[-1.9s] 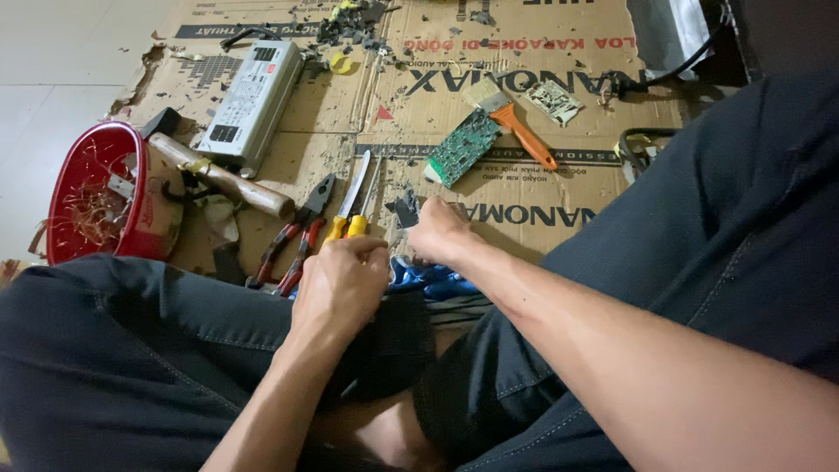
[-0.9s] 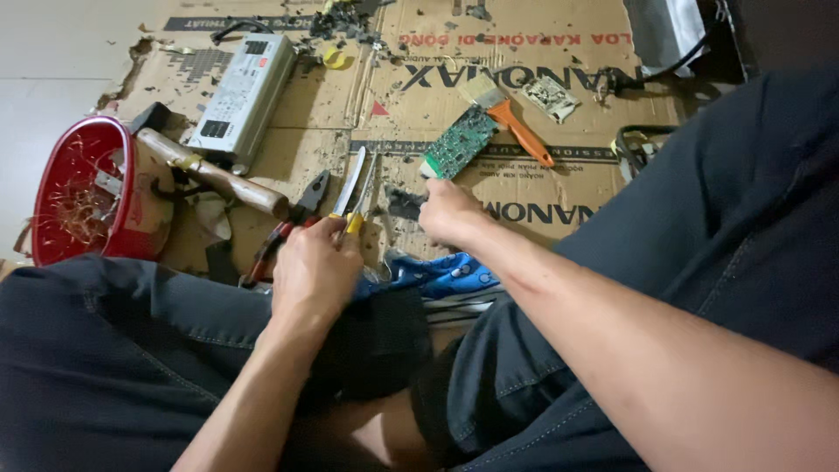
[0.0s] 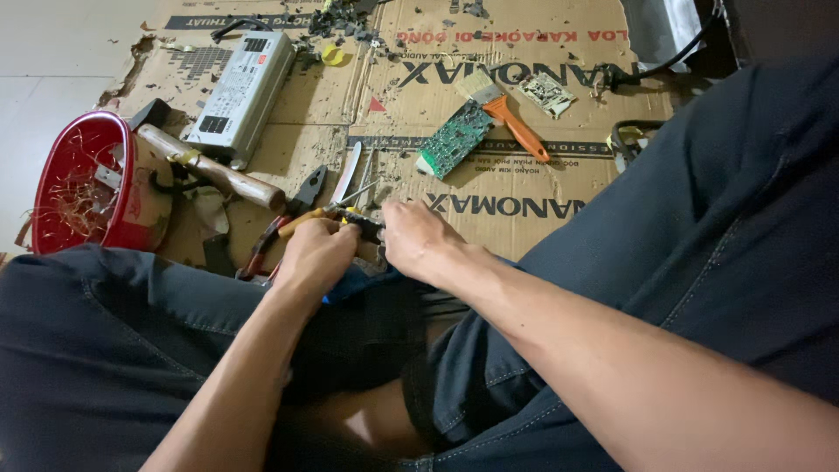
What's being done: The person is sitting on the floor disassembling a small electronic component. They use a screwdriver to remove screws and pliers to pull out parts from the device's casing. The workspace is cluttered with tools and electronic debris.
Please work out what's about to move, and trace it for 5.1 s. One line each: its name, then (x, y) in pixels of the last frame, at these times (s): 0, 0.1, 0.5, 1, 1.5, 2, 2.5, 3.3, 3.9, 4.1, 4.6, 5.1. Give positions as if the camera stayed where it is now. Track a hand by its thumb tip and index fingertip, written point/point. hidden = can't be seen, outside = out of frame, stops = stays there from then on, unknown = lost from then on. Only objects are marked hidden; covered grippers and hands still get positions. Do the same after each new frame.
small black electronic component: (366, 228) (362, 224) (356, 225) (356, 189) (364, 201) (375, 214) (376, 217) (361, 202) (373, 219) (376, 219) (376, 226) (372, 229)
left hand: (366, 232)/(365, 242) (362, 225)/(358, 235) (355, 232)/(366, 248) (371, 204)/(350, 215) (342, 229)/(351, 219) (353, 233)/(356, 213) (357, 214)/(360, 226) (336, 207)/(345, 213) (366, 219)/(371, 233) (372, 225)/(380, 230) (376, 225)/(382, 228) (376, 223)/(376, 224)
right hand: (384, 243)/(387, 244) (380, 236)/(390, 235) (381, 244)/(387, 227) (364, 202)/(367, 204) (372, 169)/(376, 211) (372, 194)/(368, 219) (376, 205)/(376, 208) (396, 195)/(399, 211) (387, 210)/(390, 209) (389, 209)/(389, 206) (389, 223)/(388, 217) (382, 220)/(385, 217)

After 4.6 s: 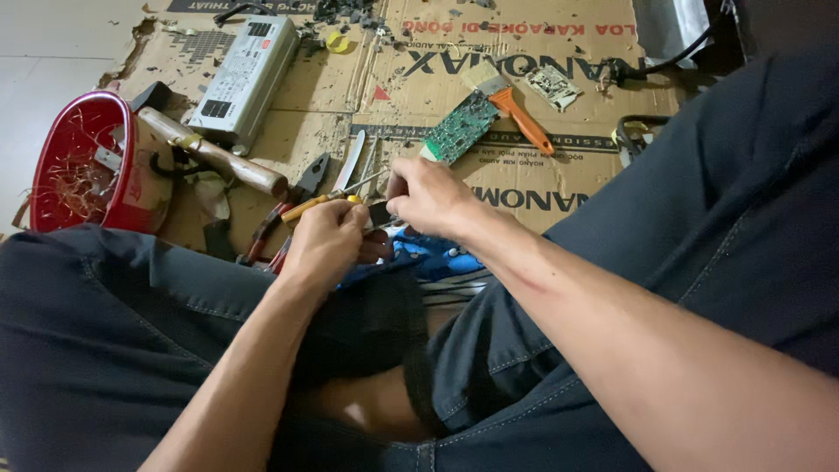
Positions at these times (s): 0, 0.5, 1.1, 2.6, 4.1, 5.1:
small black electronic component: (379, 214) (375, 217) (401, 189) (413, 200) (410, 207) (406, 212)
wooden-handled screwdriver: (329, 198) (329, 198) (329, 198) (373, 226) (390, 221) (401, 215)
left hand: (380, 212)/(385, 216) (380, 210)/(379, 212) (373, 183)/(374, 203) (369, 230)/(372, 245) (385, 233)/(385, 233) (384, 229)/(398, 233)
right hand: (392, 211)/(391, 206) (385, 207)/(388, 205) (389, 195)/(403, 183) (431, 200)/(433, 207) (429, 209)/(439, 223) (427, 215)/(447, 210)

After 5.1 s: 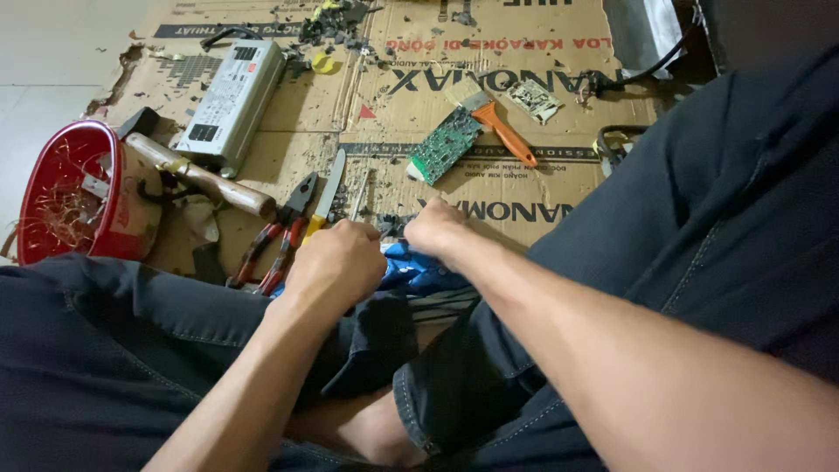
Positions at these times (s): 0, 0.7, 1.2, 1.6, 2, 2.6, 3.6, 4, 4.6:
left hand: (372, 244)/(386, 248) (371, 247)/(380, 244) (385, 249)/(382, 250) (363, 245)/(373, 256) (374, 251)/(375, 257) (375, 242)/(381, 236) (366, 255)/(381, 262) (364, 234)/(372, 237) (375, 242)/(384, 231)
right hand: (415, 228)/(436, 222) (387, 239)/(407, 249) (391, 241)/(409, 251) (389, 241)/(403, 254) (392, 236)/(409, 245) (392, 234)/(414, 241) (385, 238)/(408, 248) (381, 228)/(398, 252) (388, 229)/(411, 247)

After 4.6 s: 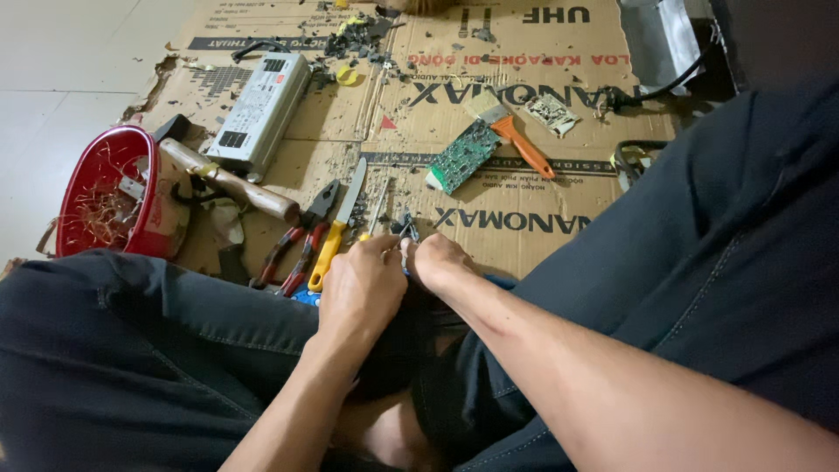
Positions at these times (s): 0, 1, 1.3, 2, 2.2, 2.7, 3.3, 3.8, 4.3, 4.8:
small black electronic component: (406, 233) (409, 228) (409, 230) (405, 239) (407, 240) (413, 224) (413, 207) (397, 213) (396, 218) (386, 205)
yellow-handled knife: (340, 223) (340, 223) (340, 223) (340, 223) (340, 223) (340, 223) (340, 223) (356, 197) (368, 226) (360, 237)
left hand: (393, 252)/(402, 241) (406, 256)/(413, 240) (407, 242)/(407, 243) (382, 238)/(402, 240) (388, 247)/(408, 246) (354, 243)/(356, 251) (346, 231)/(335, 226) (377, 209)/(367, 190) (403, 202)/(388, 202) (386, 200)/(363, 189)
right hand: (405, 239)/(426, 258) (425, 241)/(427, 245) (422, 237)/(429, 245) (413, 250)/(427, 265) (428, 237)/(425, 257) (428, 237)/(426, 265) (429, 207)/(421, 203) (410, 222)/(402, 217) (405, 224)/(401, 234) (401, 213)/(393, 219)

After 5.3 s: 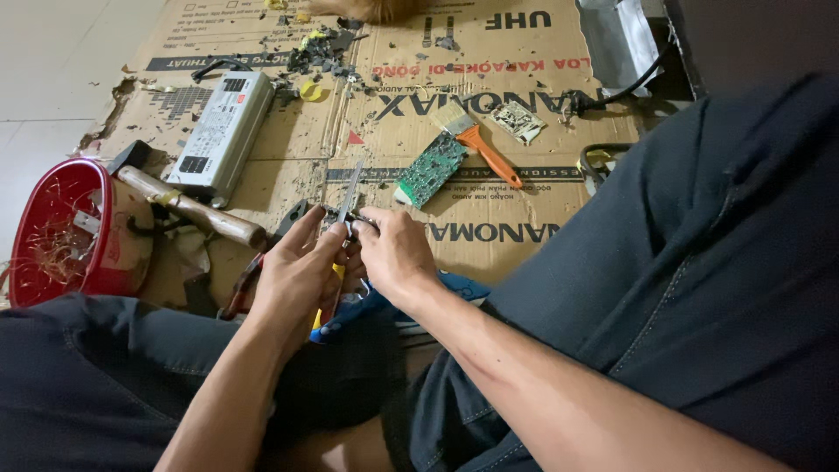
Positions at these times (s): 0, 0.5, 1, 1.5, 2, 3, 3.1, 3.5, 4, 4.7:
small black electronic component: (355, 224) (346, 222) (345, 226) (347, 229) (350, 229) (379, 210) (379, 214) (377, 211) (373, 207) (391, 233)
yellow-handled knife: (337, 246) (338, 245) (339, 258) (332, 267) (334, 265) (338, 239) (344, 239) (364, 234) (364, 229) (281, 228)
left hand: (339, 225)/(322, 210) (338, 223)/(327, 211) (329, 217)/(332, 210) (333, 220)/(339, 203) (351, 221)/(352, 205) (338, 207)/(359, 206) (345, 208)/(355, 199) (366, 216)/(372, 199) (370, 211)/(371, 189) (310, 242)/(298, 239)
right hand: (358, 222)/(357, 218) (355, 225)/(354, 220) (355, 233)/(348, 226) (308, 228)/(305, 250) (345, 220)/(346, 237) (409, 180)/(365, 223) (416, 182)/(370, 227) (385, 171)/(370, 218) (388, 172)/(371, 201) (401, 205)/(379, 227)

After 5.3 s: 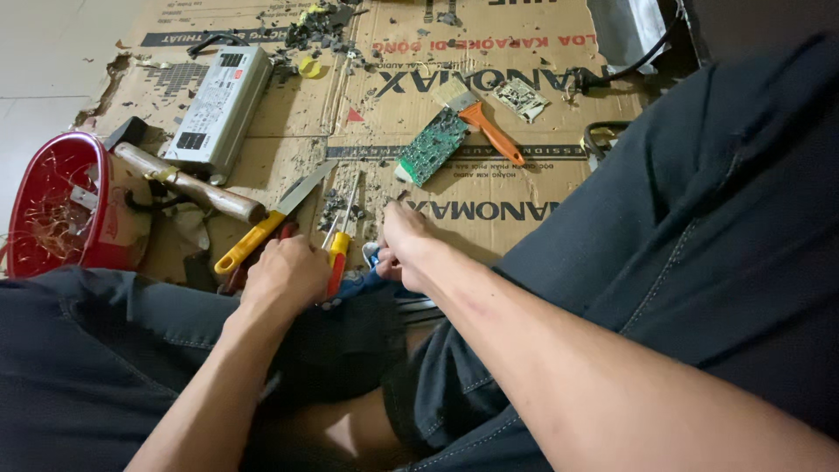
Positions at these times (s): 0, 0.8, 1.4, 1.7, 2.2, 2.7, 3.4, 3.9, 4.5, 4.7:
small black electronic component: (390, 211) (387, 213) (389, 216) (386, 218) (406, 197) (400, 195) (402, 194) (390, 186) (376, 183) (373, 185)
yellow and red screwdriver: (341, 239) (337, 233) (325, 222) (358, 233) (353, 235) (329, 239) (337, 235) (357, 220) stops
left hand: (322, 252)/(311, 258) (349, 262)/(327, 248) (334, 223)/(328, 238) (370, 236)/(356, 254) (358, 252)/(358, 227) (351, 242)/(359, 210) (343, 234)/(353, 208) (296, 243)/(274, 227) (296, 263)/(258, 237) (294, 268)/(258, 236)
right hand: (392, 211)/(380, 233) (381, 223)/(378, 223) (390, 218)/(410, 219) (389, 232)/(402, 235) (414, 208)/(422, 220) (403, 206)/(418, 215) (410, 208)/(425, 218) (390, 199)/(398, 200) (387, 174)/(369, 204) (385, 172)/(372, 205)

